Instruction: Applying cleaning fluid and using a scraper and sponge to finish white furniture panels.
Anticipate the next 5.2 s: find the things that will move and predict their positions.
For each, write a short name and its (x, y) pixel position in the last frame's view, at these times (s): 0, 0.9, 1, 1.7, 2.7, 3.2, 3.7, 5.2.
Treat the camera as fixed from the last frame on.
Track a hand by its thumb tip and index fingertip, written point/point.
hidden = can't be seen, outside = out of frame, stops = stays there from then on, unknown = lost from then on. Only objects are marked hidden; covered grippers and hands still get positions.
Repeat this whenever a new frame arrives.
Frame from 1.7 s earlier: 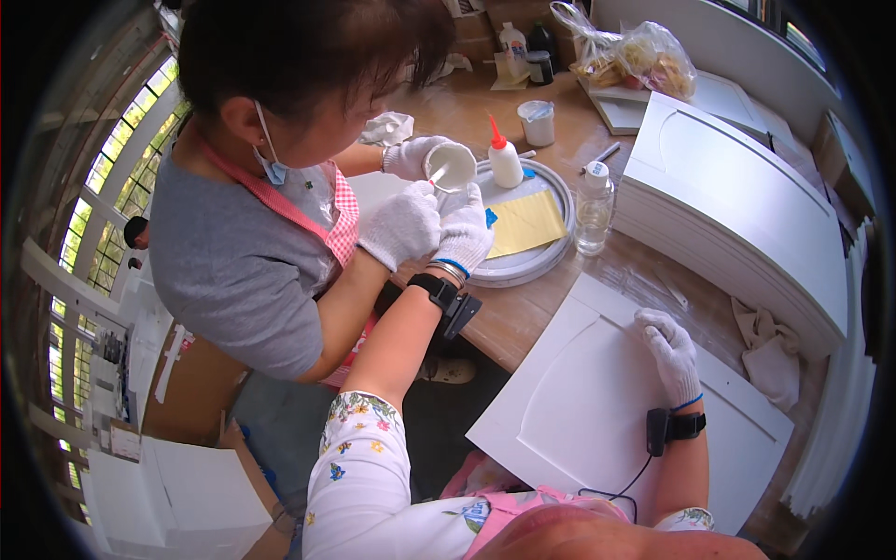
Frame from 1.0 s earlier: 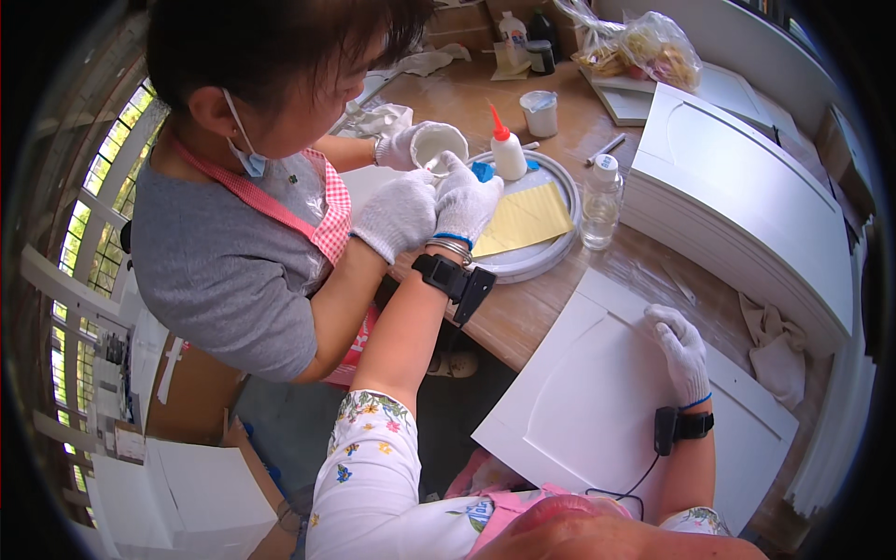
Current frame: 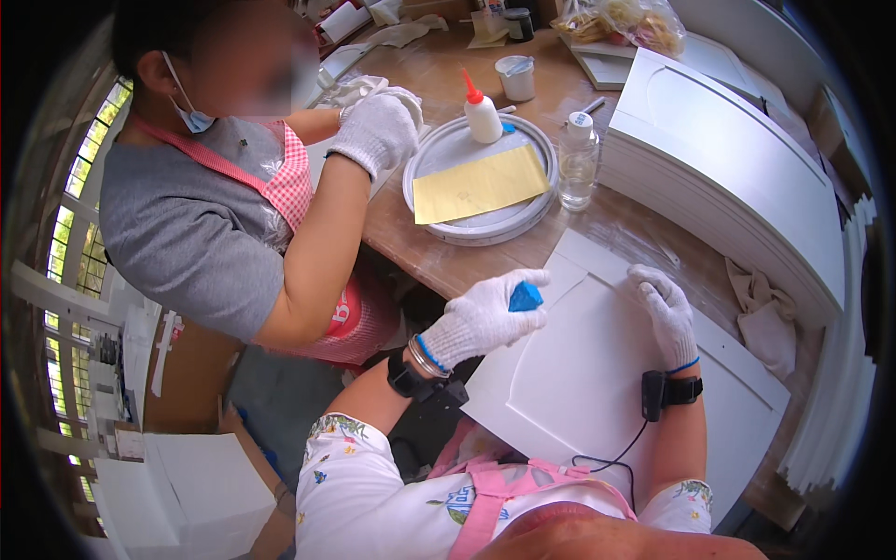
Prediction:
small blue scraper block: (525, 297) (495, 361) (495, 361) hidden hidden (497, 361) (495, 349) hidden
left hand: (540, 317)/(538, 280) (515, 372)/(518, 362) (513, 372)/(517, 361) unknown

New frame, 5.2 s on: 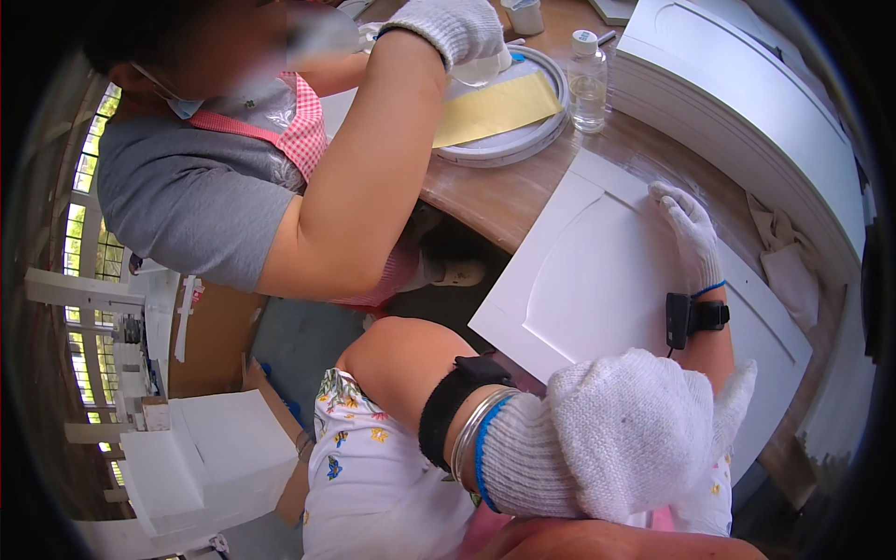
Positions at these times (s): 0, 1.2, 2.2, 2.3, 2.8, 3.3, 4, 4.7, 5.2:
small blue scraper block: hidden (658, 418) (558, 281) (558, 279) (556, 260) (549, 234) (568, 165) (526, 104) (523, 100)
left hand: (670, 447)/(691, 405) (634, 411)/(672, 344) (572, 294)/(565, 269) (572, 292)/(566, 270) (571, 279)/(564, 238) (557, 247)/(555, 220) (501, 198)/(491, 181) (500, 202)/(498, 196) (502, 199)/(501, 196)
right hand: (663, 200)/(653, 188) (656, 194)/(646, 182) (659, 196)/(649, 185) (660, 196)/(650, 185) (658, 196)/(648, 187) (573, 235)/(546, 234) (565, 172)/(575, 157) (525, 111)/(544, 100) (523, 107)/(540, 96)

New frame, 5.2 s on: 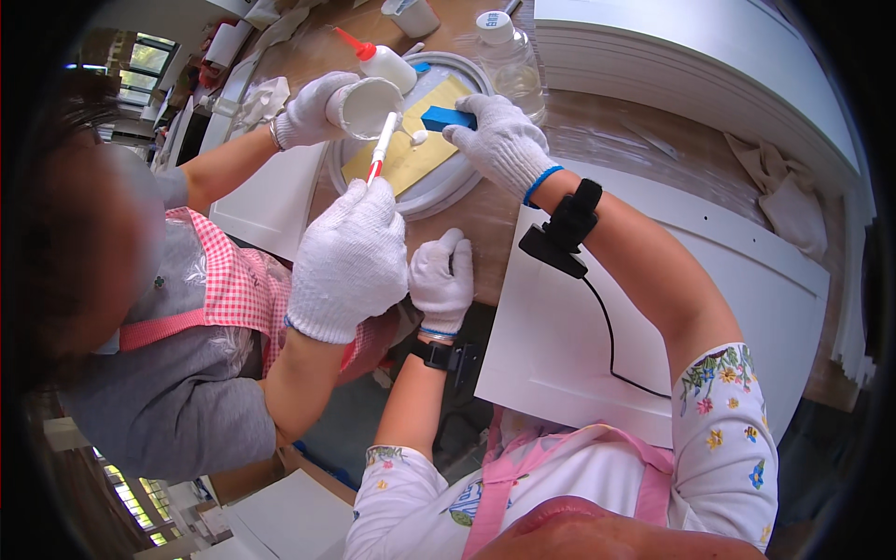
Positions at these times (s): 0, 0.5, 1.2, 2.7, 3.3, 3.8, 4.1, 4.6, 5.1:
small blue scraper block: (447, 120) (447, 122) (445, 116) (440, 90) (438, 85) (388, 50) (369, 50) (332, 62) (339, 62)
left hand: (463, 242)/(461, 238) (466, 243)/(461, 235) (474, 243)/(468, 237) (486, 243)/(480, 236) (490, 242)/(482, 234) stops
right hand: (449, 130)/(464, 106) (449, 133)/(466, 108) (447, 126)/(463, 106) (443, 102)/(454, 75) (442, 95)/(452, 68) (394, 50)/(402, 28) (377, 44)/(380, 36) (336, 54)/(333, 48) (350, 44)/(346, 43)

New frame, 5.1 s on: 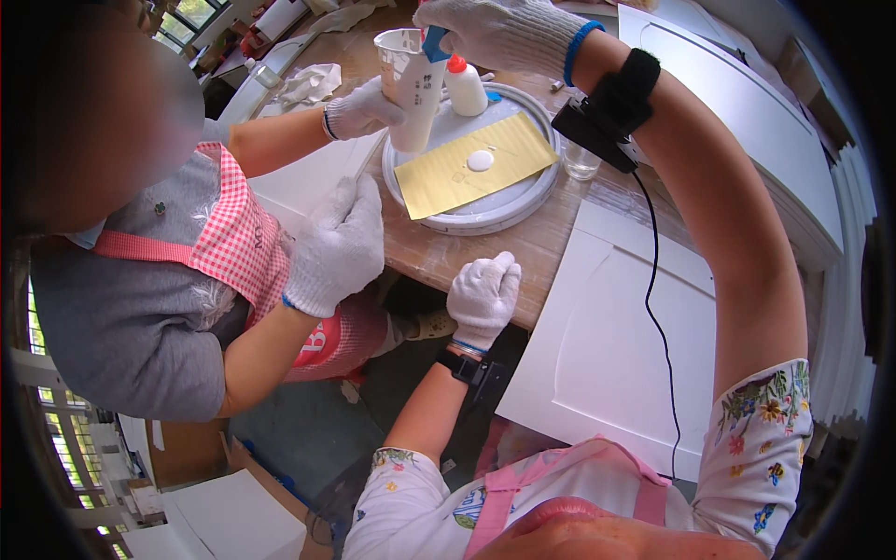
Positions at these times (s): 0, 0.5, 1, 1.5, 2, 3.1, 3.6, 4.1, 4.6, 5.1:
small blue scraper block: (437, 43) (463, 16) (419, 5) (433, 0) (450, 2) (698, 258) (784, 379) (829, 433) (829, 430) (813, 443)
left hand: (515, 267)/(510, 258) (515, 267)/(510, 258) (516, 267)/(510, 258) (515, 267)/(510, 257) (515, 268)/(509, 259) (483, 293)/(480, 280) (486, 369)/(477, 343) (627, 437)/(637, 381) (720, 382)/(726, 326) (736, 458)/(735, 435)
right hand: (456, 31)/(449, 29) (471, 17)/(476, 12) outside outside (463, 2)/outside (725, 268)/(682, 254) (790, 384)/(771, 345) (833, 435)/(828, 396) (838, 434)/(829, 399) (820, 453)/(814, 420)

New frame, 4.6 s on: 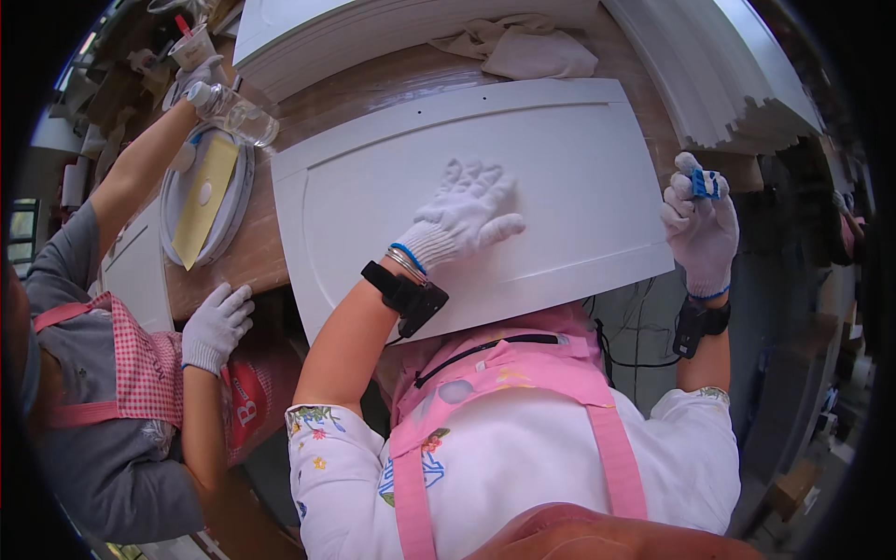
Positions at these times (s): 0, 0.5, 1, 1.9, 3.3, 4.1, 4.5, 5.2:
small blue scraper block: (707, 185) (713, 206) (700, 230) (663, 234) (645, 237) (645, 239) (644, 237) (665, 232)
left hand: (519, 226)/(503, 173) (596, 279)/(597, 255) (630, 297)/(639, 246) (477, 311)/(487, 265) (473, 316)/(485, 267) stops
right hand: (723, 182)/(679, 156) (731, 210)/(696, 184) (717, 231)/(687, 212) (663, 248)/(671, 219) (652, 249)/(646, 224) (651, 251)/(647, 225) (651, 250)/(646, 225) (683, 229)/(666, 215)

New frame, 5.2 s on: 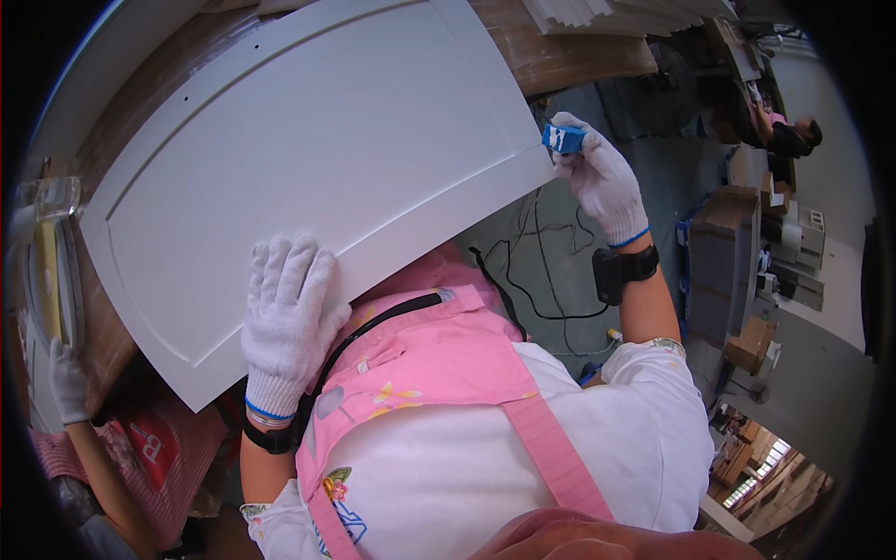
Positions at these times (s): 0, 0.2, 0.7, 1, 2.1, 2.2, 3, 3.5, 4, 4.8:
small blue scraper block: (563, 139) (554, 141) (542, 140) (535, 141) (554, 106) (557, 101) (548, 70) (552, 74) (513, 67) (496, 107)
left hand: (331, 310)/(321, 255) (331, 309)/(321, 254) (333, 310)/(322, 257) (333, 309)/(322, 256) (256, 333)/(216, 295) (248, 346)/(203, 313) (225, 388)/(171, 376) (160, 358)/(122, 350) (192, 384)/(197, 350) (187, 322)/(147, 316)
right hand: (588, 133)/(562, 117) (580, 131)/(552, 117) (559, 127)/(543, 115) (552, 126)/(536, 113) (577, 100)/(549, 89) (577, 96)/(548, 85) (569, 67)/(527, 57) (575, 70)/(529, 58) (533, 56)/(490, 50) (526, 98)/(508, 99)

